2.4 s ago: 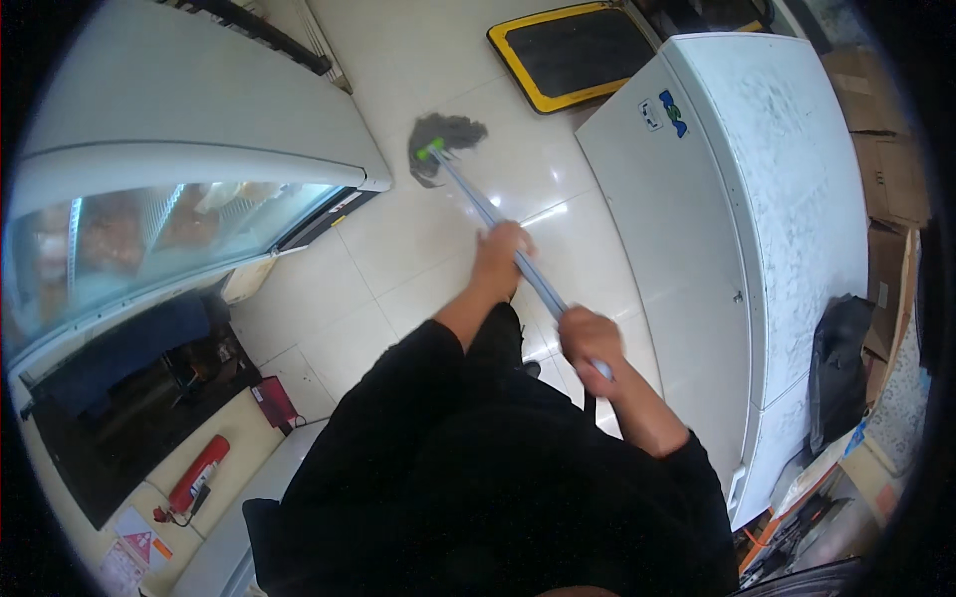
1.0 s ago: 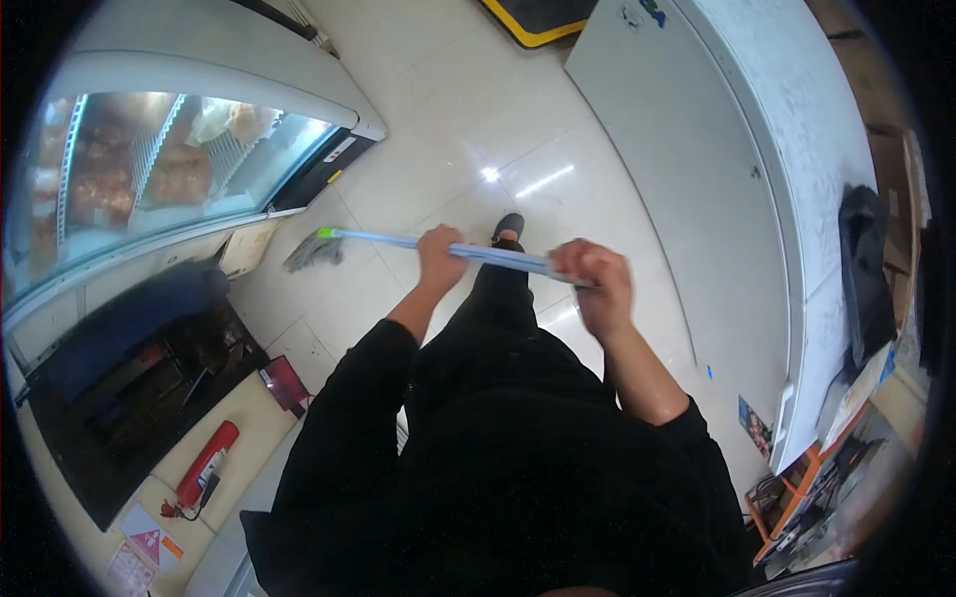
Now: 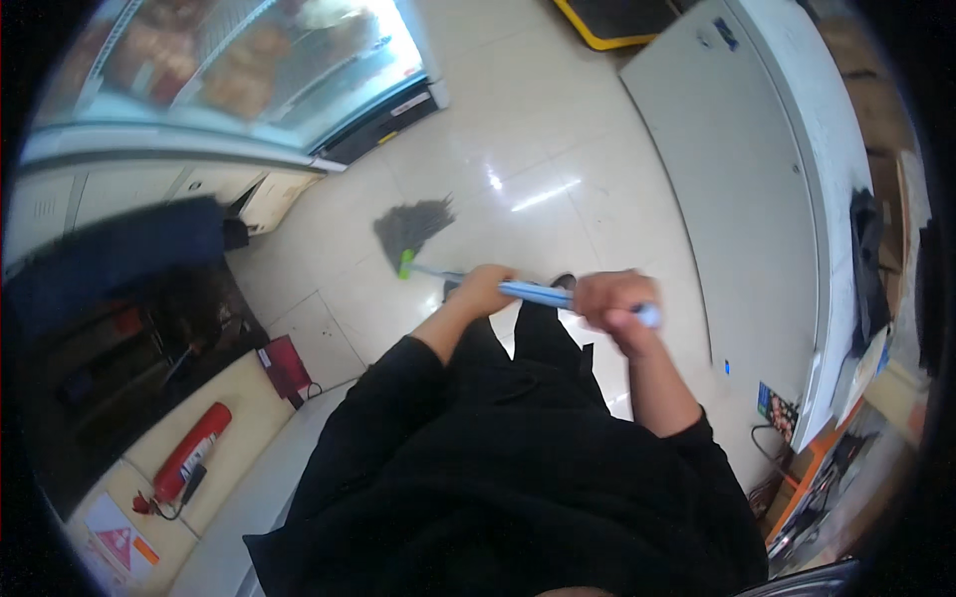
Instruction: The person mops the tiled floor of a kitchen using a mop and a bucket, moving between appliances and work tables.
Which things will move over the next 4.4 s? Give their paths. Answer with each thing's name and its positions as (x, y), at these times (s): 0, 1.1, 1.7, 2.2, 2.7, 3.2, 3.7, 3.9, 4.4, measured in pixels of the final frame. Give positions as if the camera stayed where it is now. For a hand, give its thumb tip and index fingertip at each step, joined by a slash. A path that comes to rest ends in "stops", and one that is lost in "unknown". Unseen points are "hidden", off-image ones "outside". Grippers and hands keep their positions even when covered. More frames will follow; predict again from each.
grey string mop with blue handle: (445, 275) (500, 151) (325, 303) (297, 310) (229, 325) (205, 310) (194, 311) (203, 306) (219, 348)
left hand: (517, 295)/(507, 288) (564, 201)/(560, 196) (392, 294)/(388, 297) (377, 290)/(376, 289) (281, 305)/(278, 316) (249, 285)/(248, 290) (231, 278)/(233, 284) (242, 275)/(242, 280) (260, 314)/(260, 319)
right hand: (612, 317)/(611, 328) (628, 289)/(634, 294) (440, 342)/(449, 334) (352, 358)/(375, 357) (259, 366)/(262, 366) (225, 331)/(233, 328) (195, 332)/(207, 327) (214, 325)/(225, 319) (222, 367)/(235, 360)

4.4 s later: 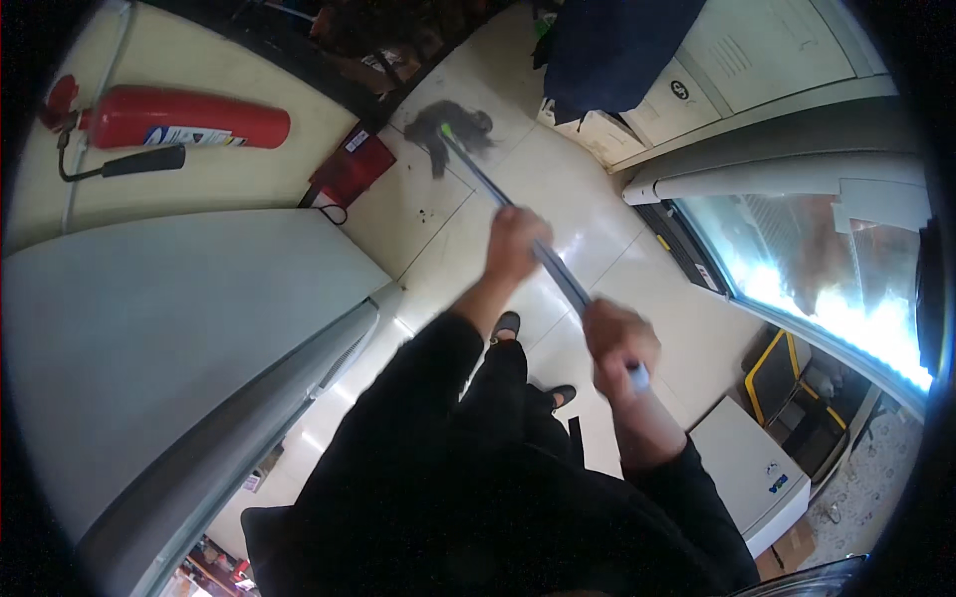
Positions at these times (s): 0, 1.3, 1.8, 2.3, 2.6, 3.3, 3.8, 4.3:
grey string mop with blue handle: (496, 194) (501, 160) (538, 318) (516, 325) (513, 353) (504, 307) (552, 389) (589, 389)
left hand: (547, 238)/(540, 240) (529, 212)/(520, 177) (602, 364)/(591, 361) (550, 359)/(551, 360) (558, 381)/(555, 379) (529, 343)/(542, 318) (595, 414)/(607, 402) (595, 374)/(609, 366)
right hand: (604, 355)/(606, 362) (537, 295)/(540, 300) (687, 525)/(675, 496) (616, 483)/(616, 480) (623, 500)/(624, 496) (570, 464)/(577, 463) (679, 538)/(686, 524) (654, 511)/(664, 507)

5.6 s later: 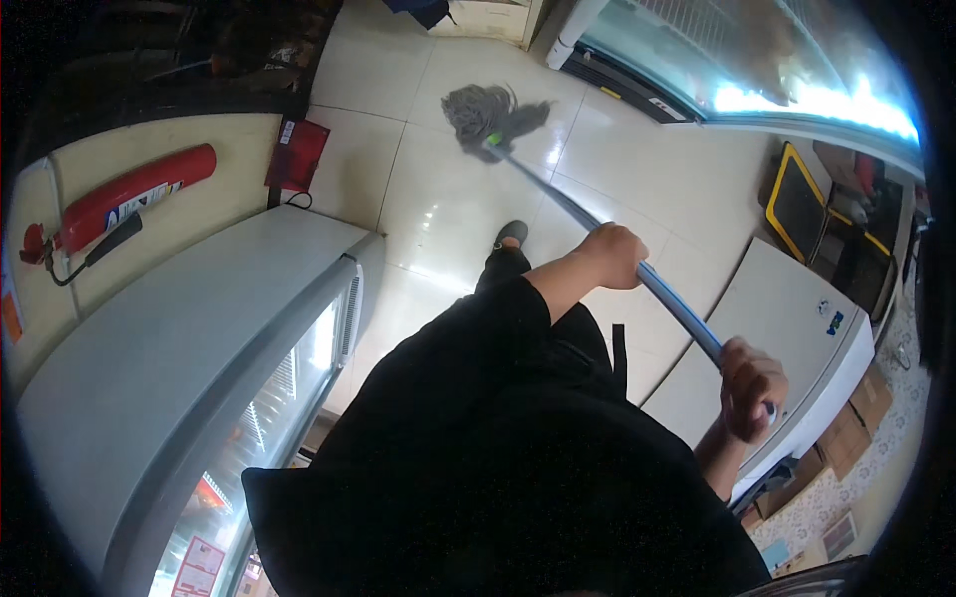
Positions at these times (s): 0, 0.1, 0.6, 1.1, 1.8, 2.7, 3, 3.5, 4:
grey string mop with blue handle: (574, 209) (541, 226) (524, 290) (576, 342) (511, 358) (506, 390) (490, 356) (702, 422) (623, 404)
left hand: (638, 272)/(626, 262) (601, 278)/(594, 266) (581, 316)/(573, 303) (606, 353)/(596, 344) (565, 355)/(549, 352) (540, 391)/(536, 385) (513, 349)/(498, 342) (669, 419)/(671, 417) (604, 388)/(601, 386)
right hand: (748, 408)/(740, 403) (737, 374)/(723, 375) (704, 405)/(687, 405) (687, 489)/(678, 479) (643, 504)/(639, 494) (594, 549)/(598, 530) (571, 484)/(572, 480) (670, 551)/(675, 543) (688, 472)/(678, 471)

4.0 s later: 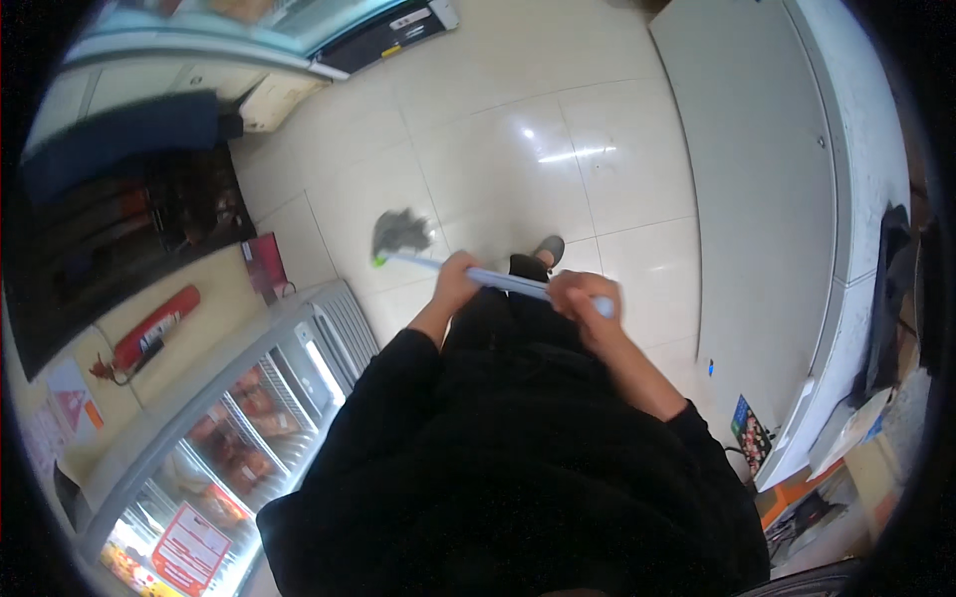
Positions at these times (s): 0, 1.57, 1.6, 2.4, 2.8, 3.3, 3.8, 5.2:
grey string mop with blue handle: (430, 264) (382, 304) (395, 306) (702, 287) (502, 309) (691, 307) (615, 352) (462, 407)
left hand: (488, 272)/(482, 272) (440, 302)/(433, 303) (455, 300)/(447, 301) (698, 307)/(693, 302) (525, 306)/(518, 307) (674, 315)/(664, 312) (638, 356)/(635, 351) (537, 394)/(535, 387)
right hand: (579, 294)/(583, 306) (520, 382)/(524, 395) (546, 390)/(548, 403) (757, 498)/(765, 474) (619, 387)/(616, 383) (731, 474)/(736, 474) (736, 499)/(726, 490) (551, 557)/(567, 541)

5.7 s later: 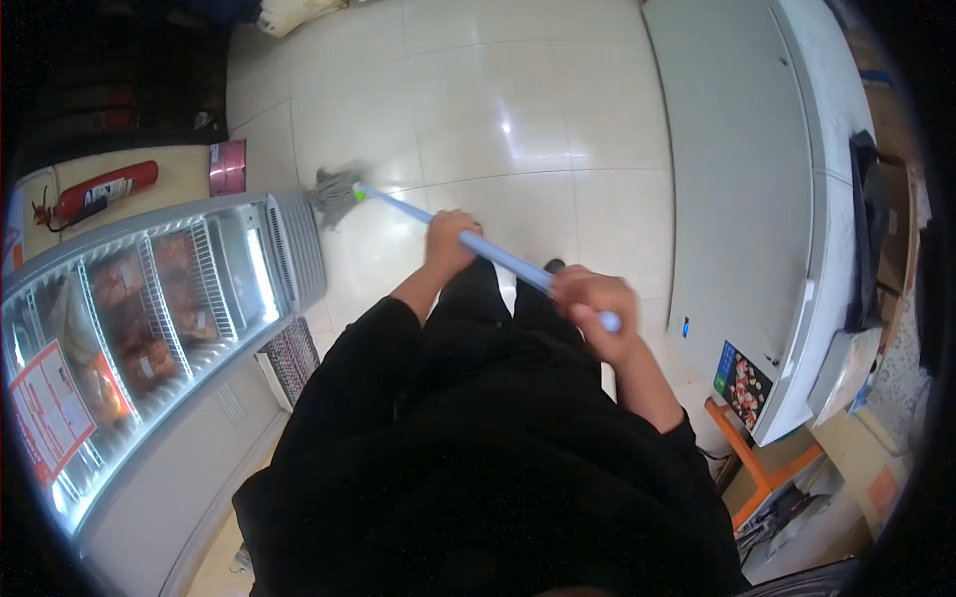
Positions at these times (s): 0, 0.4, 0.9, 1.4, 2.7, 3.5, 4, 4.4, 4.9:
grey string mop with blue handle: (418, 215) (691, 273) (555, 277) (428, 300) (670, 354) (458, 356) (529, 380) (475, 343) (473, 369)
left hand: (478, 236)/(469, 241) (675, 309)/(676, 302) (598, 294)/(592, 287) (506, 304)/(497, 302) (669, 369)/(668, 364) (503, 344)/(494, 336) (577, 414)/(585, 409) (531, 354)/(539, 348) (531, 375)/(538, 369)
right hand: (570, 310)/(581, 323) (716, 428)/(723, 427) (739, 404)/(724, 402) (554, 440)/(572, 435) (687, 515)/(700, 509) (558, 444)/(565, 439) (624, 488)/(629, 492) (579, 457)/(591, 460) (588, 481)/(596, 473)

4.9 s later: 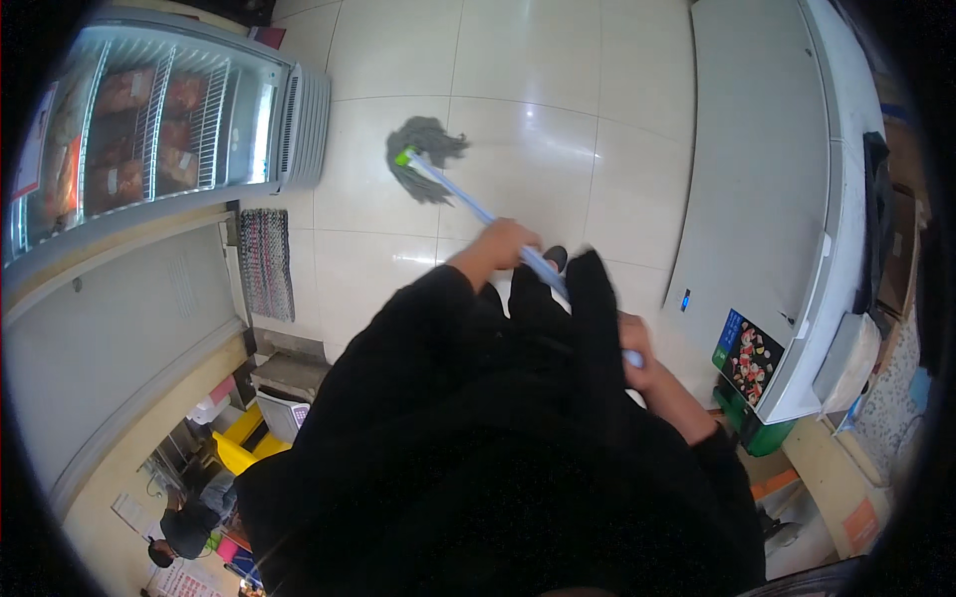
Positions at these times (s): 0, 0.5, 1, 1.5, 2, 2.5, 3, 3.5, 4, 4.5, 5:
grey string mop with blue handle: (476, 209) (523, 273) (352, 250) (636, 342) (633, 341) (548, 345) (691, 367) (469, 369) (470, 402) (515, 422) (395, 375)
left hand: (533, 260)/(543, 254) (574, 325)/(592, 321) (409, 260)/(407, 255) (651, 359)/(655, 354) (631, 352)/(636, 347) (563, 321)/(561, 311) (660, 382)/(662, 374) (496, 361)/(491, 351) (500, 390)/(494, 384) (528, 426)/(521, 416) (436, 363)/(422, 360)
right hand: (612, 360)/(618, 358) (591, 498)/(623, 479) (442, 360)/(459, 356) (647, 511)/(663, 509) (720, 474)/(711, 468) (682, 415)/(671, 424) (686, 512)/(683, 513) (561, 499)/(559, 490) (546, 531)/(545, 528) (514, 571)/(526, 562) (478, 466)/(480, 466)

